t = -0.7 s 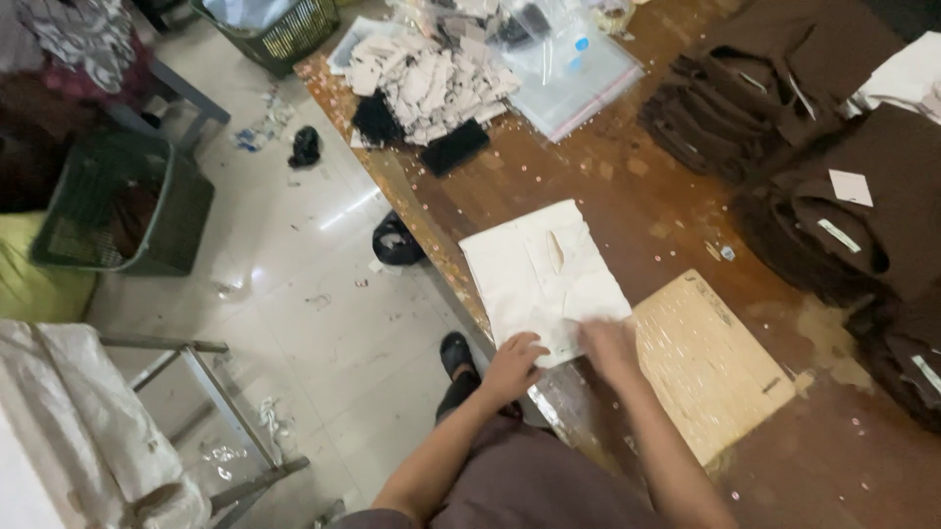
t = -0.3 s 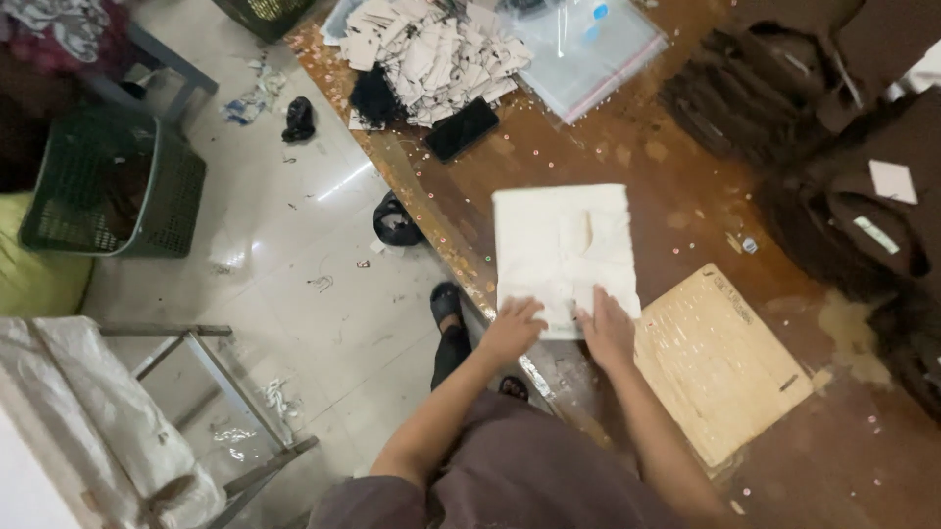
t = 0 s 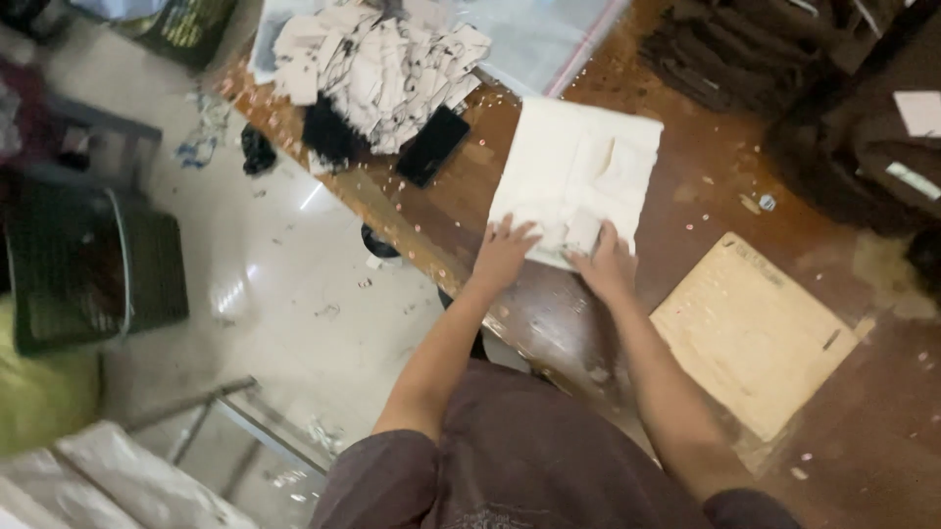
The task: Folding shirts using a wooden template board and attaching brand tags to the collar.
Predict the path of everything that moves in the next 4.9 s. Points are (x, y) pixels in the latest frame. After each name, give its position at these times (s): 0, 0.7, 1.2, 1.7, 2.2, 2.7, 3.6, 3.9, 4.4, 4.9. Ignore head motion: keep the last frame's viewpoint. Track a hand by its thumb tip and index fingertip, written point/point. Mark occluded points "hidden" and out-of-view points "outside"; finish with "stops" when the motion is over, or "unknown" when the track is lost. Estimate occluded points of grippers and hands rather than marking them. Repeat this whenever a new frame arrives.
folded white shirt with tag: (576, 184) (572, 128) (580, 137) (580, 137) (587, 206) (581, 255) (821, 236) outside (914, 129) (914, 129)
left hand: (522, 258)/(538, 241) (514, 201)/(529, 188) (514, 210)/(529, 195) (532, 261)/(540, 241) (542, 209)/(516, 183) (558, 240)/(529, 214) (824, 198)/(805, 164) outside (766, 184)/(794, 150) (493, 214)/(494, 196)
right hand: (574, 255)/(605, 227) (559, 169)/(580, 171) (556, 177)/(581, 183) (565, 232)/(592, 239) (648, 226)/(671, 240) (632, 271)/(648, 274) outside outside (787, 220)/(824, 208) (523, 258)/(535, 223)

